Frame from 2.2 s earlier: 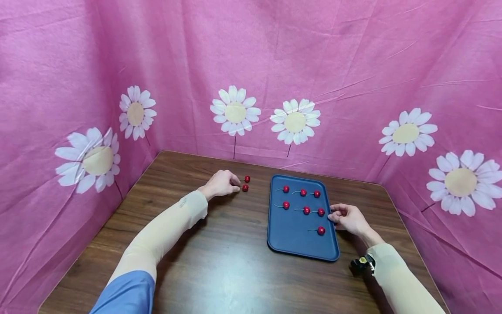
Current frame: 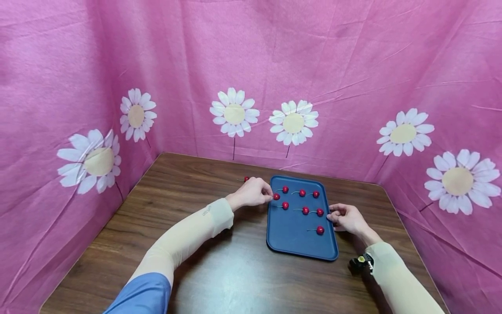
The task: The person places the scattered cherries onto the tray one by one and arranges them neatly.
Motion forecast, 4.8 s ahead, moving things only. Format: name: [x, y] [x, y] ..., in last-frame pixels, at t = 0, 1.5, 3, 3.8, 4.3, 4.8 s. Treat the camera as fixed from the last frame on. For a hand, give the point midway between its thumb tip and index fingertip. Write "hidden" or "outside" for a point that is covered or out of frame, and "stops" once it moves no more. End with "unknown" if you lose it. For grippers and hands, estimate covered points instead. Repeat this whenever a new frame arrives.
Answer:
red cherry with stem: [276, 197] [304, 229] stops
left hand: [278, 200] [304, 231] [304, 224] [277, 198] [256, 183] [248, 181]

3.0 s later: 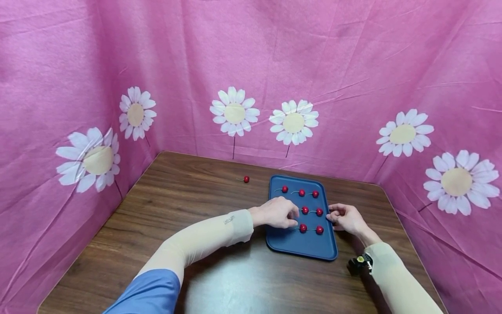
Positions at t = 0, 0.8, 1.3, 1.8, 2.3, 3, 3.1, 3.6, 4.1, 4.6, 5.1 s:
red cherry with stem: [246, 179] [246, 179] [246, 179] [246, 179] [247, 178] [248, 180] [248, 180] [251, 180] [263, 186] [275, 198] [286, 214]
left hand: [304, 223] [277, 198] [255, 182] [248, 181] [249, 181] [248, 182] [249, 181] [252, 183] [263, 189] [276, 201] [286, 218]

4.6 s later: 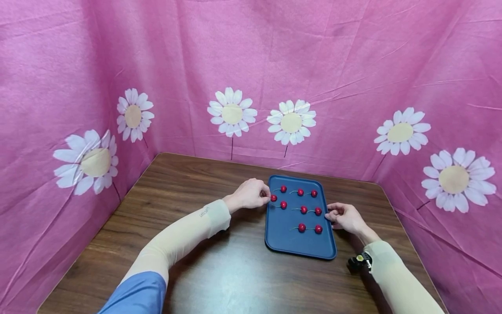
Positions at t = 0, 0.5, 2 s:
red cherry with stem: [273, 198] [283, 214] [284, 227]
left hand: [274, 201] [284, 217] [284, 229]

